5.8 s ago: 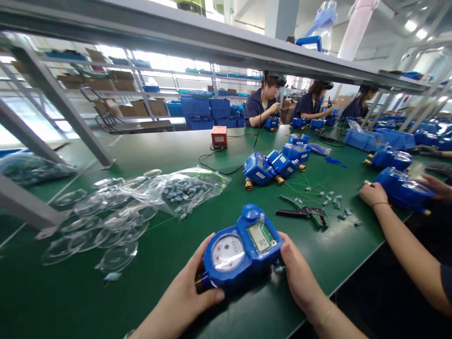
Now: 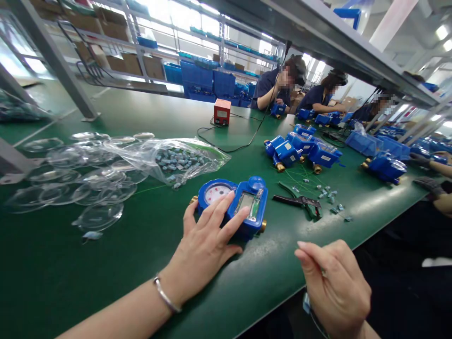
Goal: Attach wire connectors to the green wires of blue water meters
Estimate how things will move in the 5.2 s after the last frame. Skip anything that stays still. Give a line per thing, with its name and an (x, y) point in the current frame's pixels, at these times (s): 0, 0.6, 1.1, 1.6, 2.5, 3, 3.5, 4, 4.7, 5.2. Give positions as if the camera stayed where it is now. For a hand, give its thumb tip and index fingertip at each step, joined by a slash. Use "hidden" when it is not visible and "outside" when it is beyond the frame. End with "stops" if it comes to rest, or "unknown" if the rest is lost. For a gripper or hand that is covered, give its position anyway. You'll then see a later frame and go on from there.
light blue connector with green wire: (307, 303) (291, 261) (282, 232) (280, 230) (266, 250) (260, 256) (253, 260) stops
left hand: (238, 241)/(246, 209) (221, 234)/(224, 211) (231, 253)/(235, 254) (233, 248)/(240, 244) (209, 304)/(201, 326) (235, 264)/(237, 273) (235, 262)/(234, 271) (234, 266)/(233, 276) (233, 262)/(233, 272) (233, 264)/(232, 276)
right hand: (303, 255)/(303, 246) (278, 248)/(273, 239) (259, 256)/(252, 241) (246, 256)/(240, 243) (261, 258)/(258, 249) (264, 263)/(263, 247) (253, 272)/(256, 250) stops

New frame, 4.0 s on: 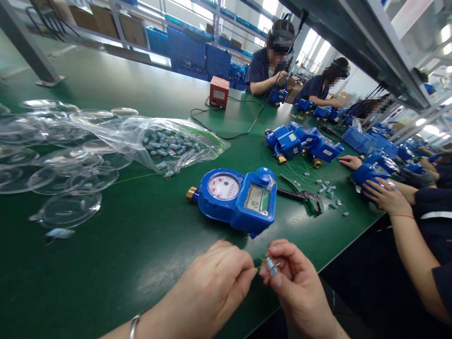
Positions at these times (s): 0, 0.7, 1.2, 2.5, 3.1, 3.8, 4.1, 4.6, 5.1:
light blue connector with green wire: (271, 266) (270, 265) (271, 266) (263, 263) (261, 257) (264, 259) (265, 259) (259, 260) (256, 255)
left hand: (248, 274)/(247, 285) (246, 270)/(248, 281) (247, 271)/(246, 285) (246, 265)/(246, 280) (248, 259)/(248, 265) (253, 260)/(253, 254) (254, 260)/(251, 260) (263, 262)/(259, 252) (258, 255)/(260, 264)
right hand: (273, 284)/(274, 256) (272, 281)/(275, 256) (273, 282)/(276, 255) (263, 280)/(271, 253) (261, 277)/(269, 248) (262, 281)/(272, 247) (262, 278)/(271, 248) (259, 276)/(269, 244) (264, 270)/(257, 259)

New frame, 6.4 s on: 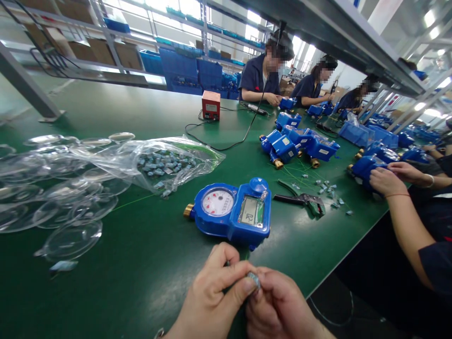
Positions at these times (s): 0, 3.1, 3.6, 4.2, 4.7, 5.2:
light blue connector with green wire: (254, 279) (244, 275) (245, 268) (245, 268) (243, 266) (244, 261)
left hand: (253, 276)/(256, 296) (253, 262)/(246, 290) (252, 254)/(250, 275) (252, 255)/(251, 275) (256, 250)/(252, 277) (252, 253)/(251, 275)
right hand: (259, 273)/(255, 302) (256, 285)/(255, 288) (254, 270)/(249, 286) (254, 269)/(250, 288) (254, 280)/(248, 282) (252, 271)/(255, 278)

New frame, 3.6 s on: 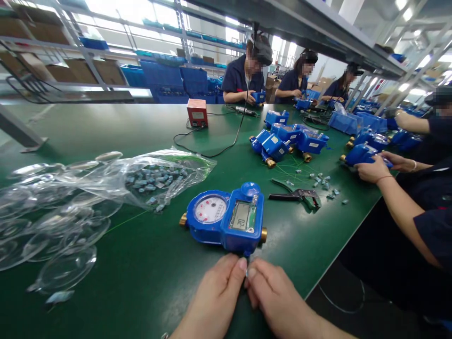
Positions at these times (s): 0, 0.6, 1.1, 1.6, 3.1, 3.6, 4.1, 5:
blue water meter: (225, 218) (225, 218) (225, 218) (225, 218) (244, 225) (239, 216) (234, 208) (234, 208)
light blue connector with green wire: (246, 272) (247, 272) (244, 270) (245, 265) (210, 247) (206, 240) (203, 233) (203, 233)
light blue connector with green wire: (60, 297) (60, 297) (60, 297) (60, 297) outside hidden hidden hidden
left hand: (246, 260)/(247, 281) (246, 260)/(248, 280) (249, 255)/(249, 282) (246, 258)/(248, 280) (75, 263)/(84, 266) unknown
right hand: (250, 274)/(247, 291) (251, 274)/(248, 293) (252, 284)/(246, 287) (249, 276)/(251, 282) (248, 255)/(259, 228) unknown

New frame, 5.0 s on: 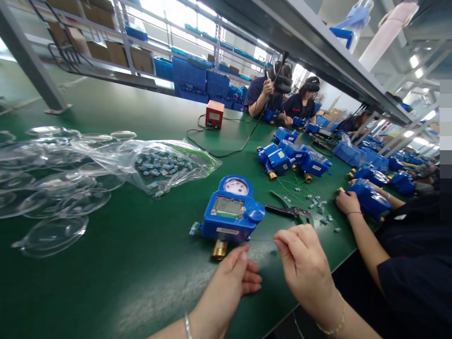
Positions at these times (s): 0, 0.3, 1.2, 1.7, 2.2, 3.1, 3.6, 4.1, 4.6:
light blue connector with green wire: hidden hidden hidden (277, 262) (275, 266) (255, 280) (254, 279) (252, 279) (250, 282)
left hand: (247, 254)/(250, 249) (247, 253)/(249, 248) (246, 255)/(250, 271) (242, 303)/(241, 295) unknown
right hand: (283, 242)/(275, 242) (278, 241)/(273, 242) (263, 244)/(253, 241) (267, 265)/(263, 251) (280, 271)/(279, 257) (259, 295)/(265, 269) (258, 294)/(262, 271) (254, 294)/(259, 268) (252, 295)/(272, 254)

